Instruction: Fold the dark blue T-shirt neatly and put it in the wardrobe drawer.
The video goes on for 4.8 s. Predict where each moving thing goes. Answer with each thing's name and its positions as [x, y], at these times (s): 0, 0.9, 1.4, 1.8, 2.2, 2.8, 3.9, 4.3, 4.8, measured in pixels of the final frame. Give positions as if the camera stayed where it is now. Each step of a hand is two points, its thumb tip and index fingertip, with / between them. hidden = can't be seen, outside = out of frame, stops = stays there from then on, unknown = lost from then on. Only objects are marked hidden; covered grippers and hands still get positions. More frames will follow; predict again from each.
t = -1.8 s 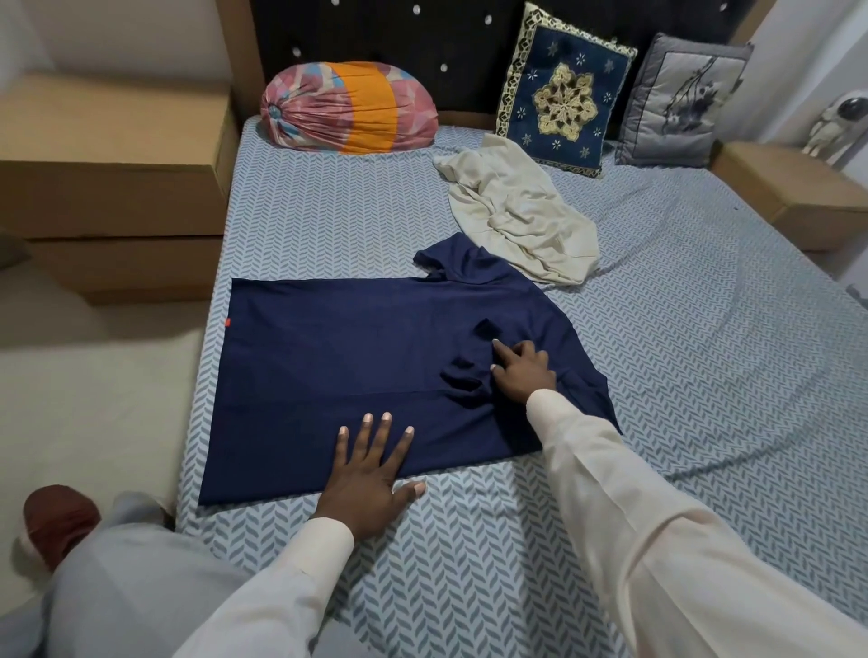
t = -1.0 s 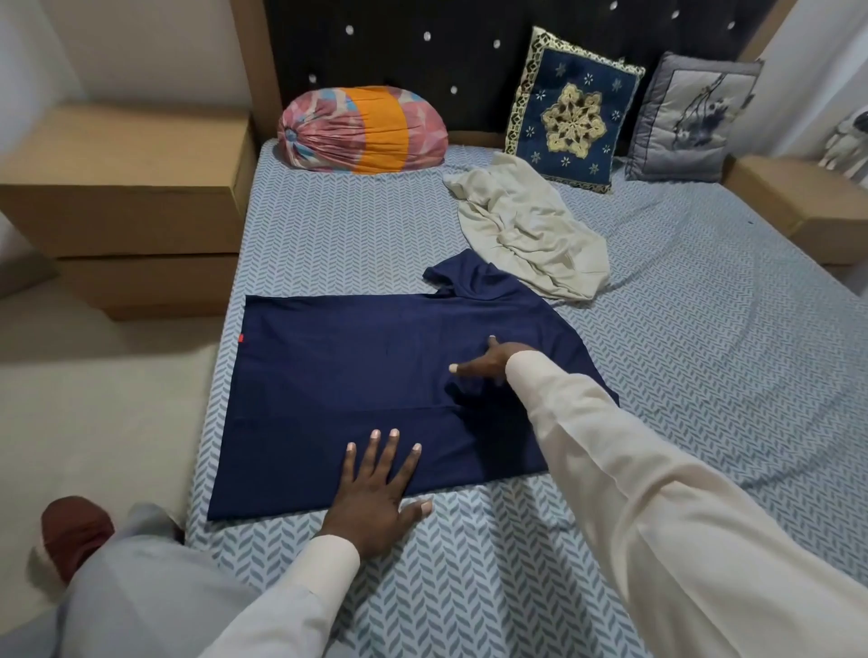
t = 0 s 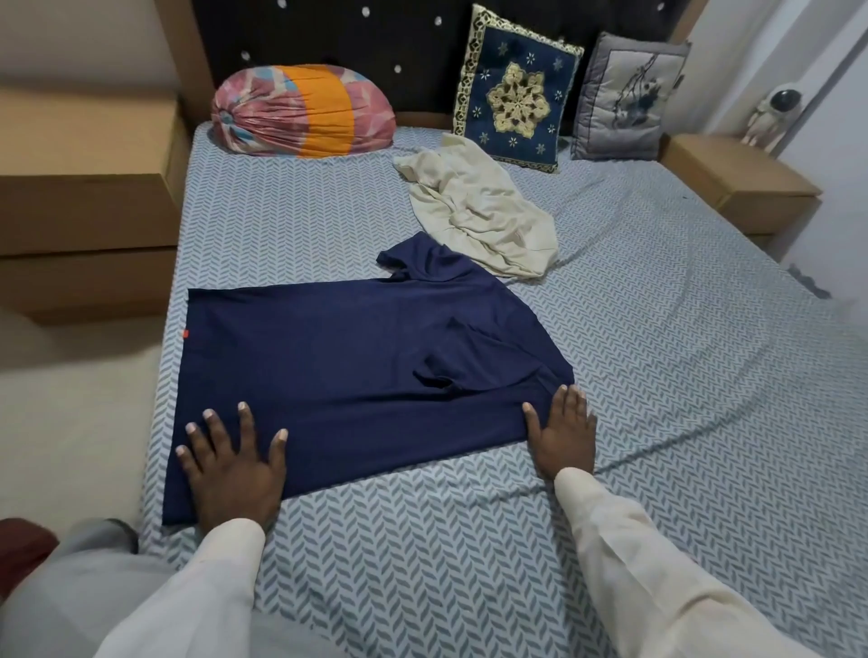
dark blue T-shirt: [364, 373] [353, 387] [352, 383] [384, 388] [390, 391] [376, 401] [373, 403] [365, 400] [365, 401]
left hand: [279, 437]/[236, 412] [219, 307]/[217, 283] [187, 296]/[204, 296] [169, 400]/[183, 386] [177, 441]/[189, 425] [328, 401]/[305, 367] [252, 370]/[233, 348] [255, 371]/[234, 354] [289, 403]/[265, 381]
right hand: [531, 407]/[567, 390] [403, 282]/[391, 265] [423, 286]/[420, 280] [435, 362]/[433, 355] [448, 377]/[448, 370] [436, 323]/[439, 302] [515, 317]/[522, 327] [534, 326]/[555, 334] [519, 390]/[524, 389]

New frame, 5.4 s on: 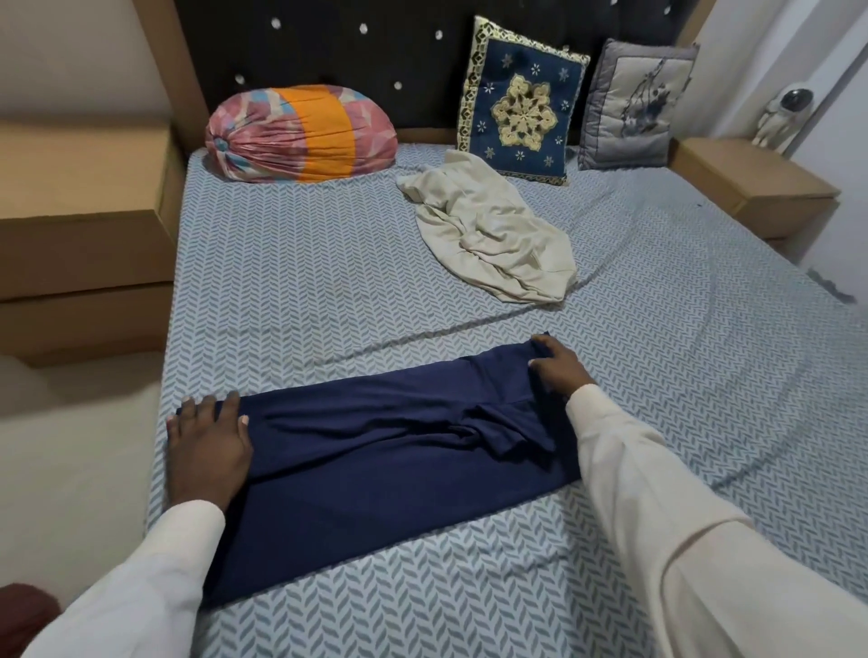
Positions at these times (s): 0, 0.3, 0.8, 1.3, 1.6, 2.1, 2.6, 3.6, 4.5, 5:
left hand: [236, 429]/[227, 410] [242, 402]/[225, 404] [225, 405]/[215, 399] [305, 447]/[272, 416] [303, 446]/[271, 414] [302, 439]/[267, 403] [321, 483]/[289, 448] [309, 486]/[272, 455] [303, 486]/[267, 452] [287, 489]/[254, 464]
right hand: [531, 372]/[530, 348] [525, 341]/[538, 333] [550, 341]/[567, 338] [486, 372]/[494, 361] [526, 368]/[543, 360] [529, 350]/[558, 333] [595, 452]/[607, 449] [623, 438]/[617, 430] [614, 449]/[618, 451] [586, 432]/[583, 418]

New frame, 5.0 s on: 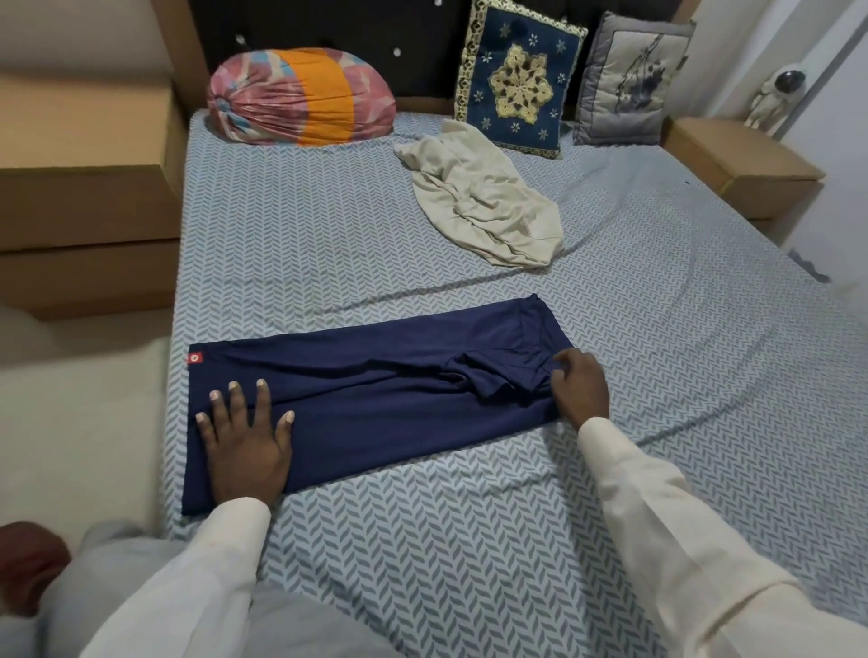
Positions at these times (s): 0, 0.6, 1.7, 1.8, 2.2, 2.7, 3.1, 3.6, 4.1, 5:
dark blue T-shirt: [387, 391] [410, 383] [437, 371] [435, 373] [433, 369] [369, 384] [398, 379] [423, 393] [433, 391] [381, 411]
left hand: [288, 416]/[257, 396] [219, 481]/[172, 490] [304, 456]/[293, 442] [312, 450]/[297, 447] [277, 458]/[250, 459] [118, 473]/[103, 483] [291, 452]/[266, 437] [364, 490]/[365, 431] [365, 471]/[373, 440] [274, 440]/[271, 443]
right hand: [559, 377]/[558, 366] [254, 388]/[267, 384] [287, 367]/[302, 353] [273, 366]/[283, 330] [237, 396]/[277, 369] [139, 375]/[139, 371] [297, 382]/[294, 327] [481, 370]/[475, 331] [516, 412]/[522, 361] [476, 400]/[481, 365]

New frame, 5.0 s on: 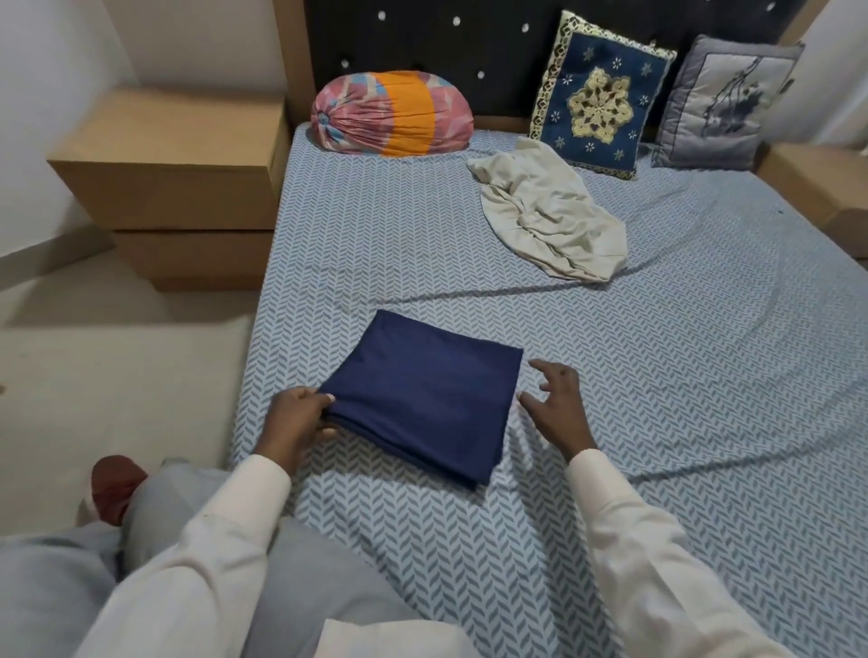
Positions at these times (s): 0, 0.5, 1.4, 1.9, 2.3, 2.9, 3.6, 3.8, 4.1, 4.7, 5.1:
dark blue T-shirt: [427, 393] [353, 383] [362, 358] [398, 431] [402, 403] [400, 409] [405, 415] [406, 411] stops
left hand: [332, 403]/[330, 404] [391, 450]/[357, 403] [335, 414]/[329, 403] [300, 362]/[308, 360] [343, 324]/[324, 317] [334, 471]/[313, 475] [331, 353]/[327, 349] [337, 339]/[335, 341] [334, 333]/[331, 341] [335, 474]/[312, 483] [324, 461]/[306, 443]
right hand: [518, 399]/[528, 366] [475, 396]/[440, 385] [466, 352]/[457, 340] [496, 339]/[491, 331] [472, 321]/[483, 316] [470, 461]/[478, 469] [463, 346]/[467, 352] [472, 341]/[473, 349] [470, 341]/[472, 347] [472, 462]/[491, 459] [480, 447]/[496, 437]

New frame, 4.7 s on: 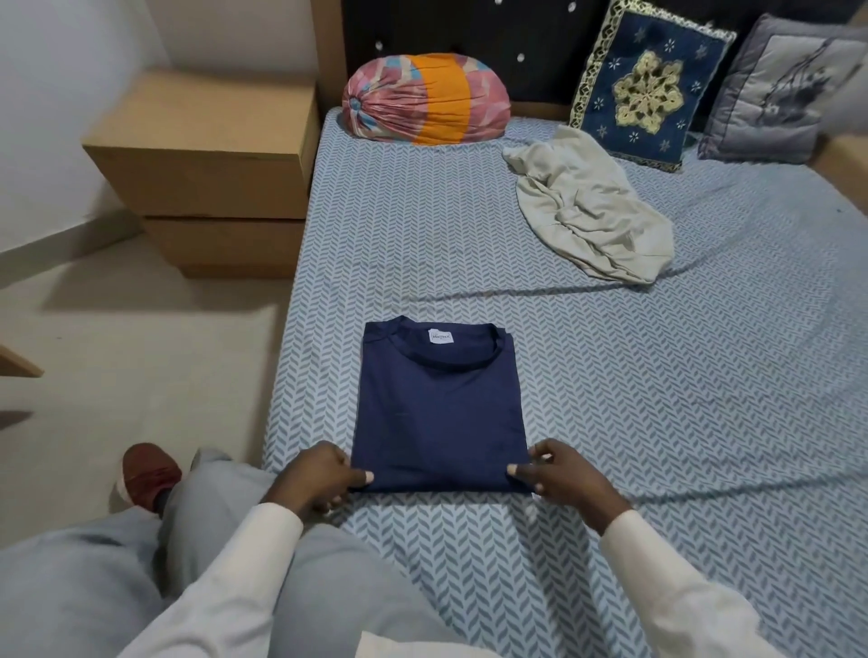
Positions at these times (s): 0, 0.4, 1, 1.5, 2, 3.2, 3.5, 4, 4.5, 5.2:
dark blue T-shirt: [439, 410] [443, 411] [444, 408] [441, 412] [439, 407] [440, 409] [440, 407] [430, 403] [224, 314] outside
left hand: [369, 479]/[346, 487] [359, 466]/[341, 447] [426, 420]/[399, 379] [425, 397]/[393, 329] [401, 408]/[349, 386] [383, 403]/[366, 367] [391, 383]/[386, 354] [367, 397]/[371, 348] [136, 318]/[141, 240] unknown
right hand: [510, 473]/[530, 471] [519, 458]/[535, 448] [503, 416]/[516, 406] [492, 369]/[494, 333] [500, 397]/[521, 388] [499, 406]/[511, 366] [488, 391]/[483, 352] [475, 398]/[471, 329] [298, 316]/[281, 228] unknown

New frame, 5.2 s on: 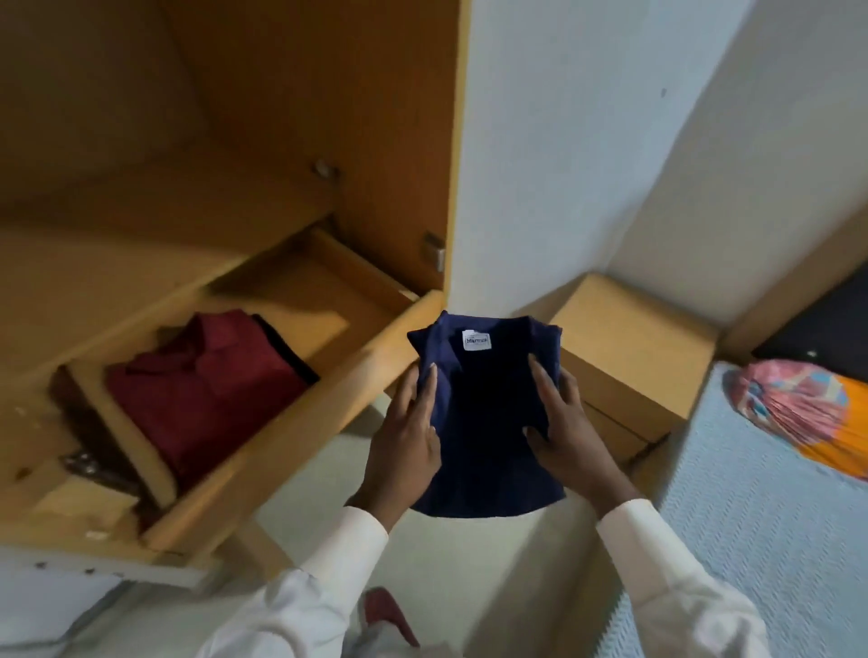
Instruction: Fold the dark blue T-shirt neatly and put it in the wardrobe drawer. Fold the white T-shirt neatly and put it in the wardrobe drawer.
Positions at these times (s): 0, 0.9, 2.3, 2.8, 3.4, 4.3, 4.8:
dark blue T-shirt: [484, 418] [328, 319] [328, 329] [319, 321] [319, 321] hidden hidden
left hand: [432, 424]/[434, 364] [289, 327]/[258, 299] [311, 375]/[319, 375] [332, 329]/[336, 324] [469, 578]/[472, 564] [617, 652]/[619, 642] outside
right hand: [530, 429]/[531, 355] [360, 288]/[330, 252] [381, 317]/[384, 321] [387, 304]/[376, 304] [505, 541]/[495, 538] outside/[649, 657] outside

